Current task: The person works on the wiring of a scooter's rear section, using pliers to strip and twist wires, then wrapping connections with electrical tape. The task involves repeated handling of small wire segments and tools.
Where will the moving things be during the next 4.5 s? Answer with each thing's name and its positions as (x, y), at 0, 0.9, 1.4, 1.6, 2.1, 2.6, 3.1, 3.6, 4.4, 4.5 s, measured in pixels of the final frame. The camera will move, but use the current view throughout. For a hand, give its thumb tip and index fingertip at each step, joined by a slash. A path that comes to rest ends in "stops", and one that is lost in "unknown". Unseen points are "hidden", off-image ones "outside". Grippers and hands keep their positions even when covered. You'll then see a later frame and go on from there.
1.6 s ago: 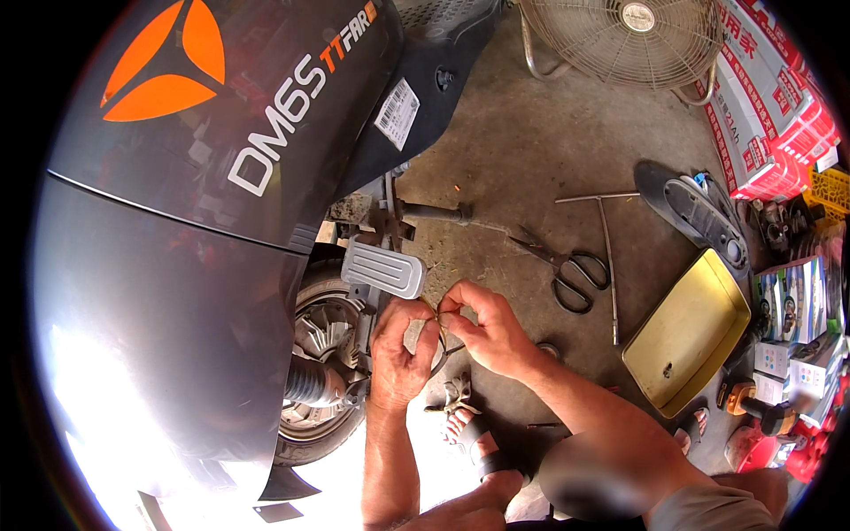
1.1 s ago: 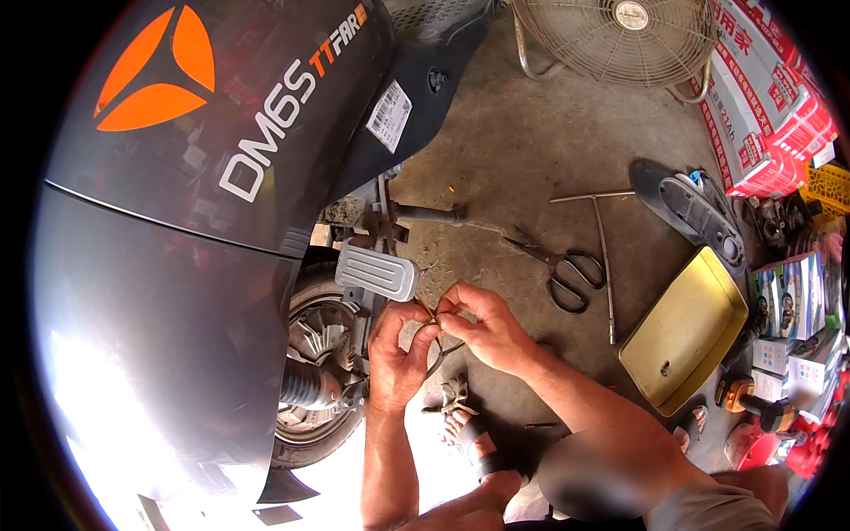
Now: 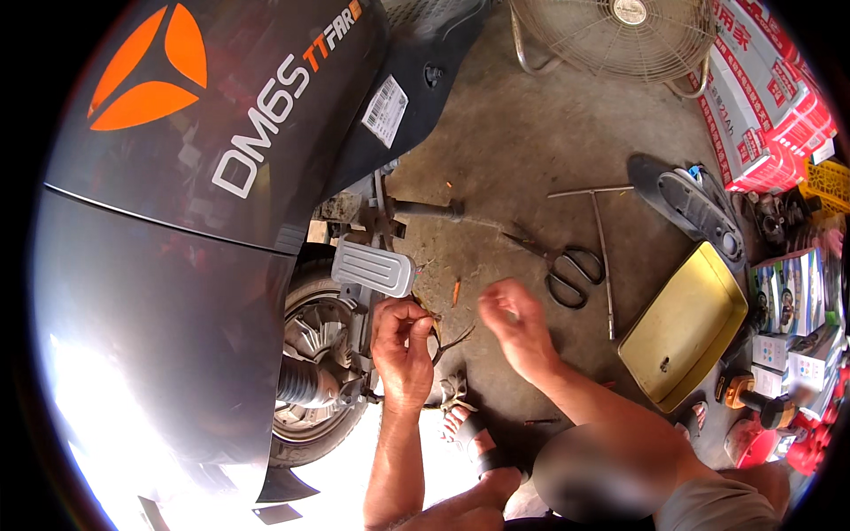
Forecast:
black cable with colored wires: (436, 324) (419, 337) (423, 329) (423, 325) stops
left hand: (427, 317)/(420, 316) (404, 320)/(400, 318) (414, 320)/(409, 316) (415, 317)/(410, 316) (416, 316)/(413, 316) (416, 321)/(413, 318) (425, 328)/(415, 319) (423, 321)/(416, 319) stops
right hand: (475, 316)/(477, 308) (426, 353)/(424, 349) (441, 316)/(441, 309) (430, 324)/(431, 316) (434, 317)/(440, 311) (429, 314)/(436, 306) (427, 312)/(434, 308) (427, 312)/(434, 315) (444, 324)/(438, 307) (443, 323)/(442, 311)

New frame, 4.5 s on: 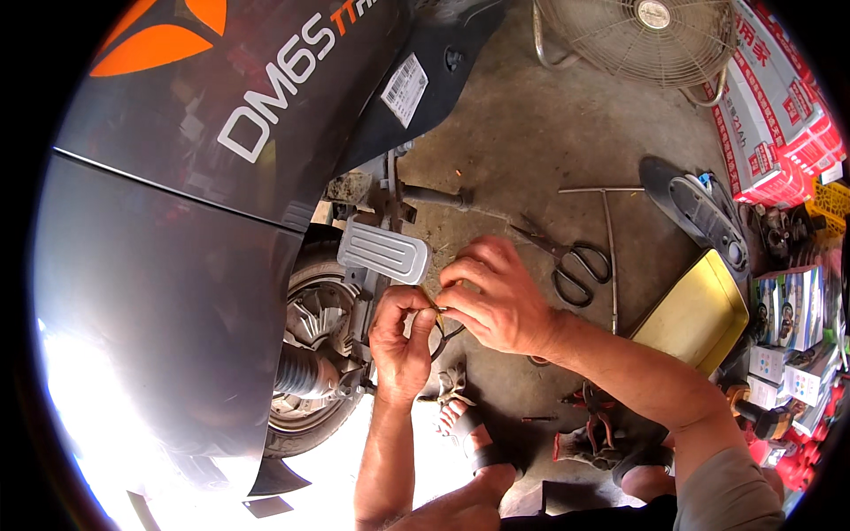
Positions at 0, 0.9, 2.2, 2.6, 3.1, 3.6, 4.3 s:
left hand: (432, 310)/(426, 311) (434, 312)/(426, 309) (432, 313)/(424, 308) (432, 314)/(424, 309) (434, 314)/(426, 309) (424, 306)/(421, 302) (432, 294)/(430, 292)
right hand: (452, 314)/(452, 302) (454, 300)/(456, 300) (451, 315)/(445, 300) (445, 312)/(450, 304) (453, 283)/(458, 296) (579, 368)/(580, 366) (589, 415)/(605, 401)

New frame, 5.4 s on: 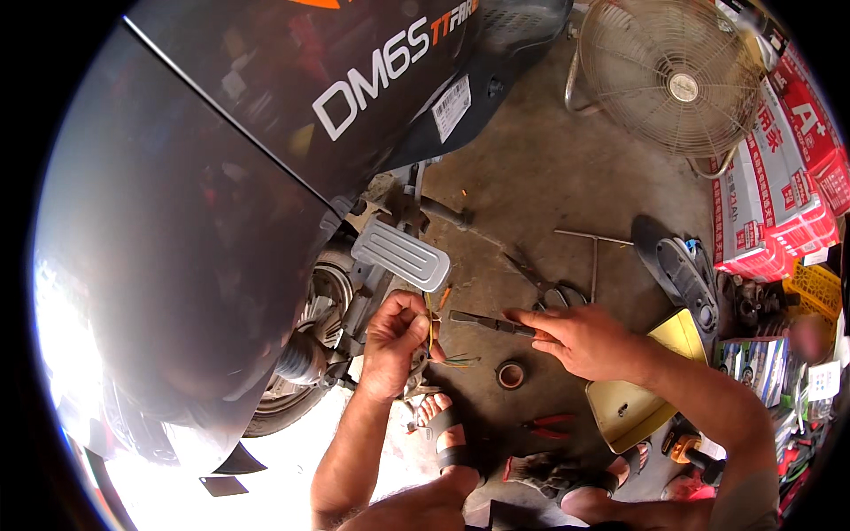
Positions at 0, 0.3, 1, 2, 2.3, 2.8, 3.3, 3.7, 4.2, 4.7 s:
red-handled combination pliers: (505, 325) (486, 324) (501, 330) (479, 316) (479, 316) (483, 325) (495, 322) (491, 330) (540, 354) (538, 388)
right hand: (536, 346)/(514, 319) (529, 334)/(506, 306) (532, 343)/(543, 360) (528, 321)/(510, 281) (526, 317)/(513, 281) (530, 332)/(529, 317) (532, 342)/(528, 336) (532, 336)/(531, 324) (553, 376)/(565, 367) (538, 357)/(543, 348)

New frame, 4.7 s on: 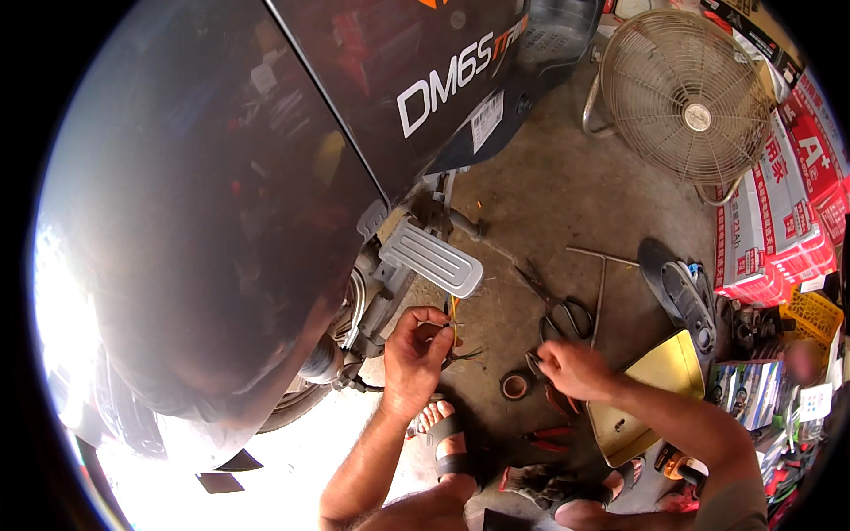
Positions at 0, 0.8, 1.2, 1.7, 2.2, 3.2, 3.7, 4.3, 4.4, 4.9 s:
right hand: (543, 368)/(548, 360) (462, 322)/(461, 316) (455, 320)/(459, 317) (463, 312)/(465, 312) (460, 317)/(461, 314) (470, 326)/(465, 317) (476, 347)/(457, 328) (479, 366)/(465, 334) (491, 351)/(477, 333) (474, 326)/(473, 312)

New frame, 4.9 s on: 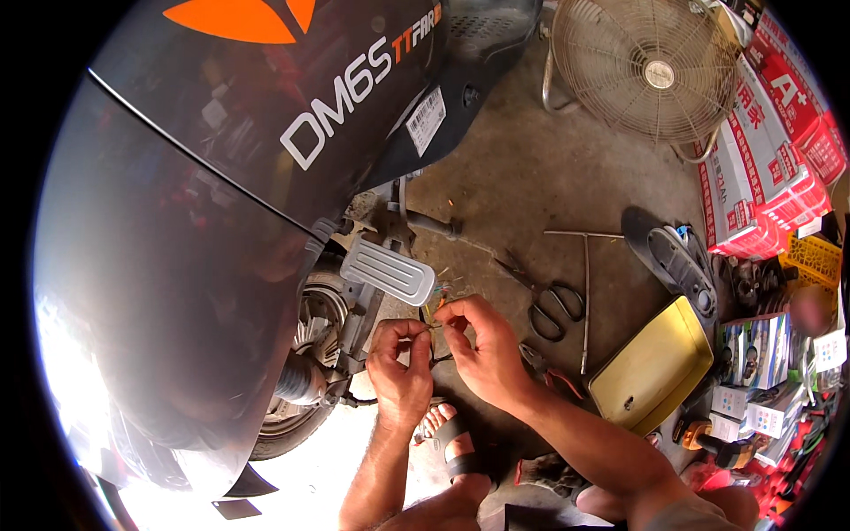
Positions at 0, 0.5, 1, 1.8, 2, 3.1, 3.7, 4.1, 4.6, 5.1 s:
black cable with colored wires: (430, 327) (428, 330) (422, 329) (435, 326) (431, 319) (441, 306) stops
left hand: (423, 335)/(420, 328) (418, 332)/(413, 325) (423, 342)/(411, 323) (445, 333)/(439, 320) (444, 329)/(439, 314) (449, 312)/(445, 304) (445, 317)/(442, 301) stops
right hand: (452, 328)/(448, 315) (448, 336)/(440, 322) (434, 332)/(439, 325) (447, 333)/(445, 326) (442, 327)/(442, 318) (454, 316)/(460, 305) (455, 303)/(456, 314) (462, 324)/(458, 314) (459, 308)/(464, 320) (468, 320)/(456, 313)

